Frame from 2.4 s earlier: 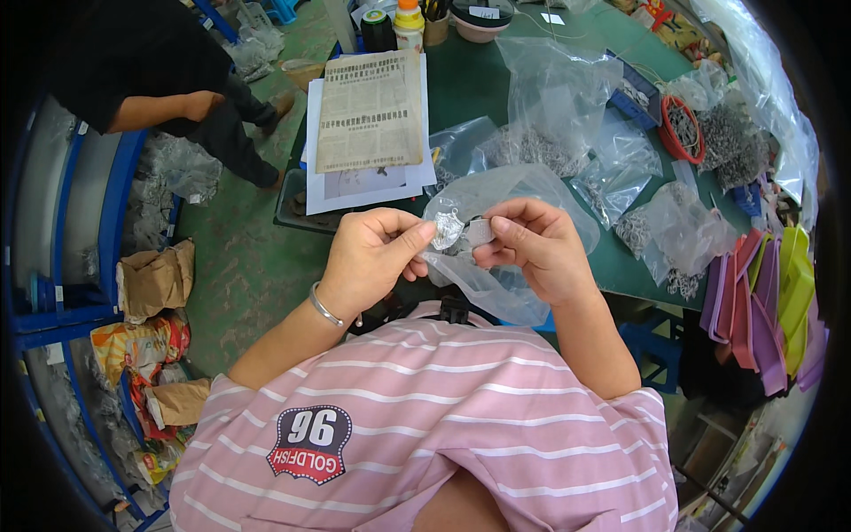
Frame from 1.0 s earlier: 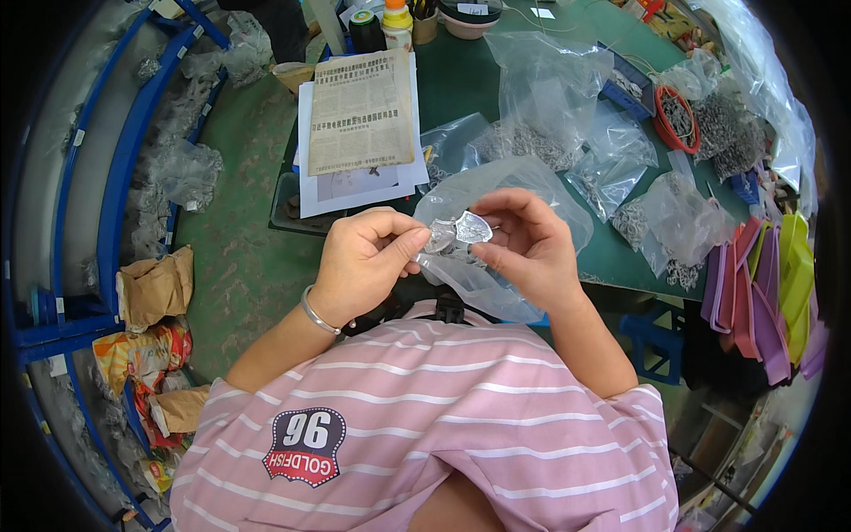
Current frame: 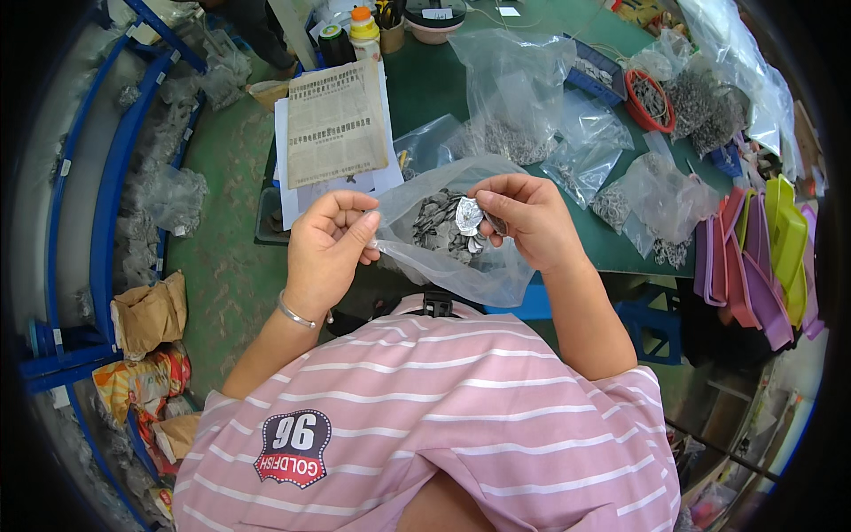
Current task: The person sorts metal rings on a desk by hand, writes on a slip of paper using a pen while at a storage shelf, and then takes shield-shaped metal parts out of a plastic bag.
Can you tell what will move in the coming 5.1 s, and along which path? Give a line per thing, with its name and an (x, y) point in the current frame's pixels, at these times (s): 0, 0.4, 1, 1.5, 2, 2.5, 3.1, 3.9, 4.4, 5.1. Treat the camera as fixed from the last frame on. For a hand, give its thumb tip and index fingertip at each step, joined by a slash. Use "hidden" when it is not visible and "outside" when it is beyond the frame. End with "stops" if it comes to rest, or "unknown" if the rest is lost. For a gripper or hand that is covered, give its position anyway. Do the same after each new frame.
silver shield-shaped metal part: hidden hidden hidden hidden (426, 223) (410, 226) (413, 233) (408, 224) (404, 224) (416, 241)
silver shield-shaped metal part: hidden hidden hidden hidden hidden hidden hidden (494, 269) (512, 275) (486, 242)
left hand: (374, 216)/(373, 205) (350, 211)/(348, 201) (372, 223)/(372, 214) (371, 219)/(384, 214) (389, 222)/(399, 227) (398, 227)/(398, 236) (402, 231)/(401, 243) (394, 221)/(397, 232) (392, 222)/(393, 236) (403, 239)/(400, 238)
right hand: (482, 194)/(473, 196) (466, 203)/(462, 201) (420, 228)/(421, 217) (448, 211)/(445, 206) (444, 222)/(440, 221) (460, 242)/(460, 230) (463, 211)/(459, 201) (484, 251)/(453, 211) (510, 254)/(457, 211) (491, 199)/(466, 197)

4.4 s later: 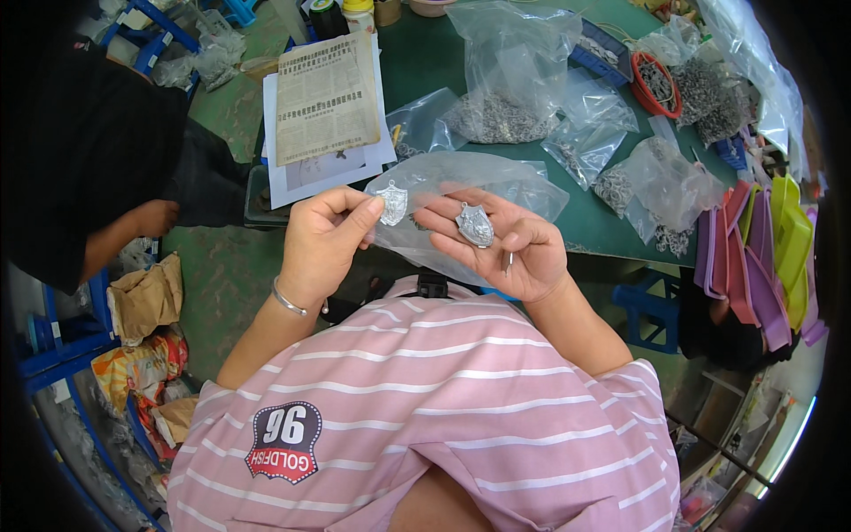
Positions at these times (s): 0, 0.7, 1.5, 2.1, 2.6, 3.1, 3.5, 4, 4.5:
translucent plastic bag of shield-shaped parts: (459, 213) (460, 221) (432, 209) (440, 205) (444, 211) (448, 199) (447, 201) (449, 205) (441, 207)
silver shield-shaped metal part: (392, 203) (405, 221) (383, 177) hidden hidden hidden hidden hidden hidden
silver shield-shaped metal part: (475, 225) (473, 199) (432, 154) (429, 154) (454, 152) hidden hidden hidden hidden
silver shield-shaped metal part: (508, 261) (482, 223) (435, 181) (433, 182) (429, 172) hidden hidden hidden hidden
left hand: (379, 202)/(381, 216) (392, 220)/(388, 218) (372, 181)/(367, 177) (425, 191)/(417, 174) (405, 186)/(403, 162) (390, 195)/(397, 172) (393, 205)/(402, 182) (384, 198)/(388, 179) (385, 194)/(390, 180)
right hand: (506, 239)/(450, 190) (488, 177)/(461, 175) (469, 132)/(415, 117) (474, 125)/(419, 110) (489, 124)/(440, 106) (461, 193)/(453, 172) (451, 188)/(444, 177) (448, 200)/(441, 190) (444, 196)/(439, 157)

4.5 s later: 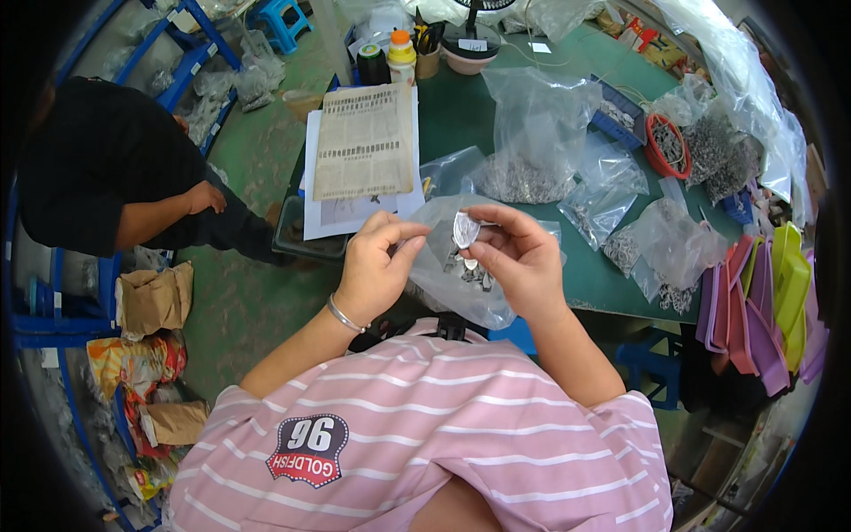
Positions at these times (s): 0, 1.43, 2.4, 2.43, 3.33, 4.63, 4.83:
silver shield-shaped metal part: (464, 230) (430, 233) hidden hidden hidden (448, 242) (449, 241)
silver shield-shaped metal part: hidden hidden hidden hidden hidden (479, 259) (501, 255)
left hand: (420, 241)/(425, 229) (416, 246)/(412, 246) (433, 256)/(437, 245) (432, 256)/(437, 245) (420, 261)/(425, 250) (430, 245)/(428, 249) (432, 243)/(428, 247)
right hand: (473, 248)/(472, 214) (495, 275)/(488, 268) (452, 251)/(450, 242) (448, 250)/(447, 241) (475, 243)/(474, 232) (483, 255)/(474, 243) (493, 254)/(482, 248)

